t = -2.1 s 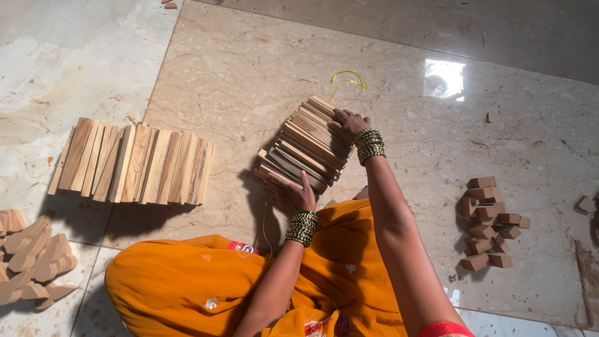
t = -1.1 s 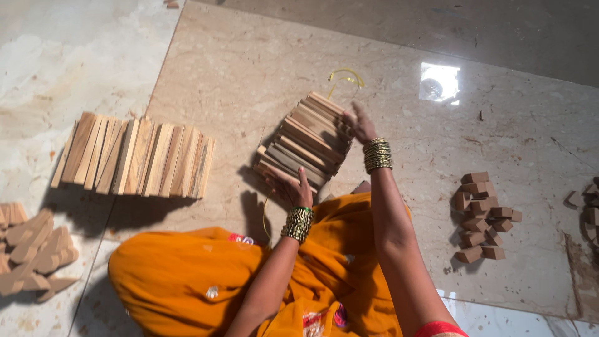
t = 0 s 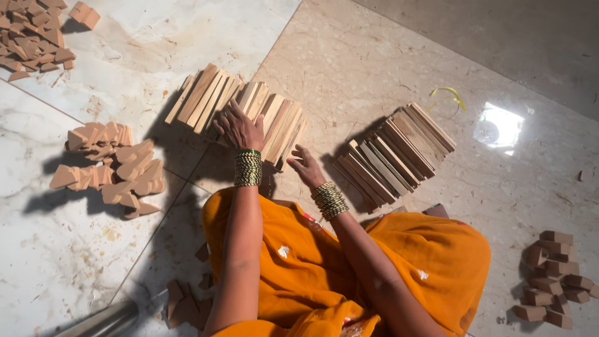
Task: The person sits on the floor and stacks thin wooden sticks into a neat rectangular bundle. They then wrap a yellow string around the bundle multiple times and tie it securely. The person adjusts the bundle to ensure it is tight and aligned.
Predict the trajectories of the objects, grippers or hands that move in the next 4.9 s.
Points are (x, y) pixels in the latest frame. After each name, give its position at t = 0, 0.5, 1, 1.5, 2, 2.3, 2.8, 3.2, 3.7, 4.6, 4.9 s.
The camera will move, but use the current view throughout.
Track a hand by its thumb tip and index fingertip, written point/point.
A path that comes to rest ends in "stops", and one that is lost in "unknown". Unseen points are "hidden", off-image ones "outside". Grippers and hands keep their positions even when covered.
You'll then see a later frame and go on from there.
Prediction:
bunch of thin wooden sticks: (274, 125) (275, 125) (278, 130) (281, 134) (284, 138) (287, 141) (288, 143) (277, 139) (329, 147) (399, 151) (398, 152)
left hand: (263, 114)/(228, 94) (266, 114)/(240, 106) (281, 124)/(252, 104) (283, 122)/(251, 117) (295, 131)/(261, 121) (293, 139)/(263, 121) (294, 137)/(261, 123) (281, 131)/(255, 129) (325, 147)/(311, 135) (396, 151)/(364, 155) (393, 156)/(360, 158)
right hand: (284, 153)/(293, 138) (277, 141)/(292, 133) (279, 140)/(279, 136) (288, 135)/(286, 140) (290, 138)/(287, 140) (288, 140)/(288, 138) (289, 143)/(289, 140) (279, 144)/(282, 136) (342, 156)/(335, 141) (406, 151)/(410, 130) (407, 146)/(412, 117)

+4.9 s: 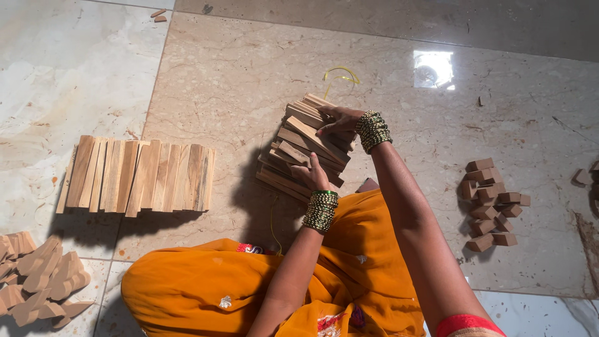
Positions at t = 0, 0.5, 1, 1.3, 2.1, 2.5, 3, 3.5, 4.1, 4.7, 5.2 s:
bunch of thin wooden sticks: (313, 144) (313, 143) (313, 139) (313, 138) (313, 138) (312, 136) (315, 132) (310, 132) (319, 135) stops
left hand: (311, 148)/(286, 161) (318, 153)/(277, 163) (321, 153)/(277, 161) (324, 152)/(276, 162) (314, 156)/(269, 166) (308, 157)/(267, 165) (305, 159)/(267, 163) (300, 157)/(262, 157) (135, 152)/(79, 155) (179, 147)/(134, 135) (201, 165)/(182, 165)
right hand: (314, 136)/(312, 107) (310, 121)/(314, 108) (310, 123)/(314, 103) (309, 121)/(313, 100) (309, 123)/(316, 92) (318, 118)/(324, 108) (321, 146)/(326, 136) (325, 136)/(330, 126) (251, 166)/(245, 165) (216, 179)/(231, 166) (211, 180)/(221, 170)

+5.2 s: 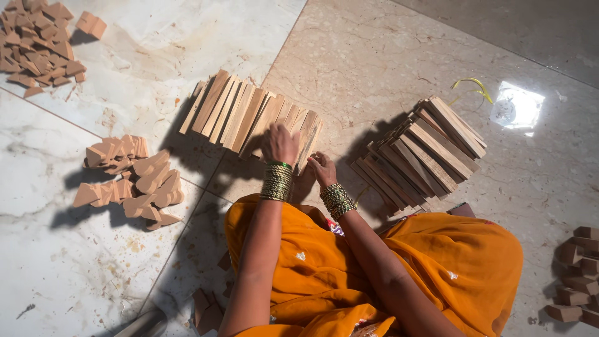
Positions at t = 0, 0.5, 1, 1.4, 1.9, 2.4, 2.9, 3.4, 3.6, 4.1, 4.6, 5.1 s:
bunch of thin wooden sticks: (295, 134) (296, 136) (302, 140) (305, 146) (309, 147) (314, 152) (319, 156) (317, 166) (317, 163) (407, 135) (441, 138) (440, 139)
left hand: (299, 132)/(281, 126) (301, 133)/(275, 122) (312, 133)/(273, 112) (314, 131)/(278, 118) (327, 135)/(280, 117) (328, 138)/(284, 124) (328, 141)/(302, 145) (324, 153)/(307, 158) (321, 152)/(308, 158) (399, 131)/(396, 124) (440, 133)/(402, 140) (439, 137)/(391, 141)
right hand: (305, 150)/(312, 143) (304, 147)/(303, 144) (304, 144)/(300, 150) (306, 145)/(305, 151) (310, 144)/(308, 152) (312, 147)/(320, 155) (305, 156)/(314, 161) (303, 163)/(308, 162) (305, 165)/(317, 157) (403, 157)/(423, 111) (444, 147)/(449, 114) (443, 143)/(450, 110)

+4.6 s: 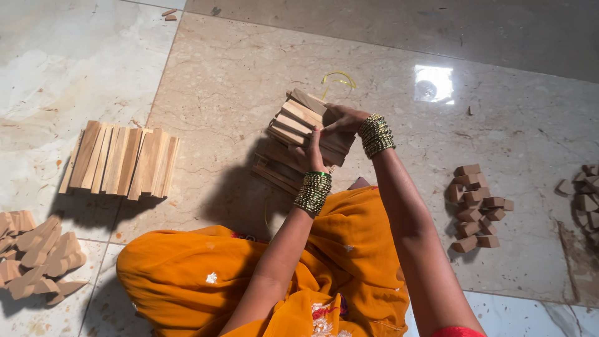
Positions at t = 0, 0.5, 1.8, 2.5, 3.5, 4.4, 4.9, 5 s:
left hand: (316, 124)/(296, 139) (318, 128)/(287, 143) (307, 147)/(264, 155) (312, 146)/(264, 154) (312, 150)/(266, 157) (308, 151)/(265, 157) stops
right hand: (318, 135)/(320, 106) (316, 132)/(321, 103) (308, 151)/(309, 97) (304, 137)/(310, 98) (305, 140)/(313, 97) (298, 144)/(307, 92) (294, 139)/(303, 97) (295, 138)/(304, 96)

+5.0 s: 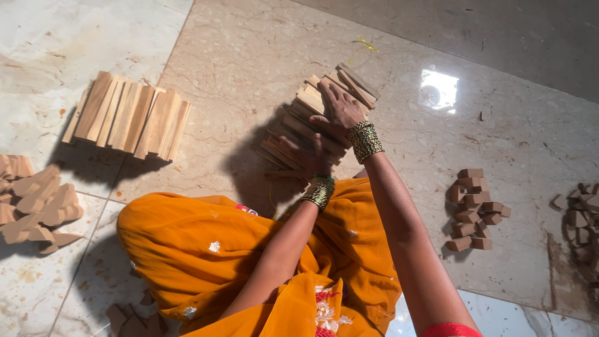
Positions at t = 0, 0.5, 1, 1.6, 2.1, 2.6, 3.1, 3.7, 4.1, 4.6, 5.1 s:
left hand: (319, 131)/(278, 134) (314, 122)/(272, 129) (297, 123)/(271, 118) (304, 124)/(300, 125) (302, 120)/(302, 123) (295, 124)/(284, 133) (282, 134)/(278, 130) (272, 159)/(268, 160) (275, 130)/(277, 128) (271, 158)/(271, 143) (296, 174)/(296, 165)
right hand: (308, 120)/(322, 79) (302, 120)/(318, 75) (313, 148)/(319, 86) (311, 143)/(322, 89) (316, 113)/(319, 79) (306, 134)/(319, 82) (304, 151)/(320, 87) stops

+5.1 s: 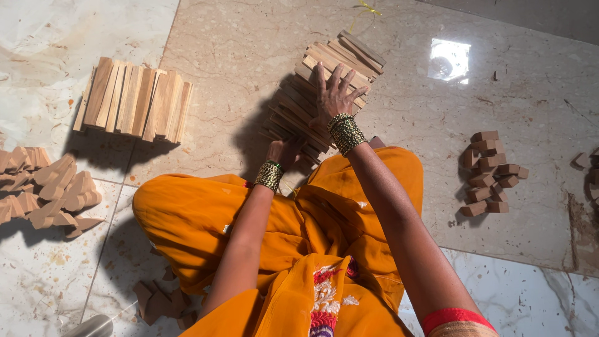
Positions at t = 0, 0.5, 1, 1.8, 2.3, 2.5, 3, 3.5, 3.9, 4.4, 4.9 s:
bunch of thin wooden sticks: (326, 83) (325, 82) (326, 83) (325, 84) (326, 82) (326, 82) (330, 77) (325, 96) stops
yellow string: (367, 8) (367, 8) (367, 8) (278, 177) (285, 118) (292, 117) (311, 87) (317, 108) (322, 108) (324, 113) (327, 114)
left hand: (304, 150)/(303, 140) (292, 128)/(289, 134) (282, 135)/(284, 126) (291, 160)/(297, 145) (290, 121)/(289, 120) (297, 112)/(303, 111) (313, 77)/(311, 68) (309, 100)/(311, 99) (310, 108)/(315, 110) (314, 111)/(320, 114) (317, 113)/(321, 114)
right hand: (309, 125)/(320, 59) (309, 125)/(320, 59) (310, 124)/(321, 58) (310, 125)/(320, 59) (309, 125)/(320, 60) (309, 123)/(320, 57) (311, 97)/(308, 65) (367, 55)/(371, 48) (349, 56)/(362, 53) (342, 39)/(338, 54) (340, 55)/(350, 30)

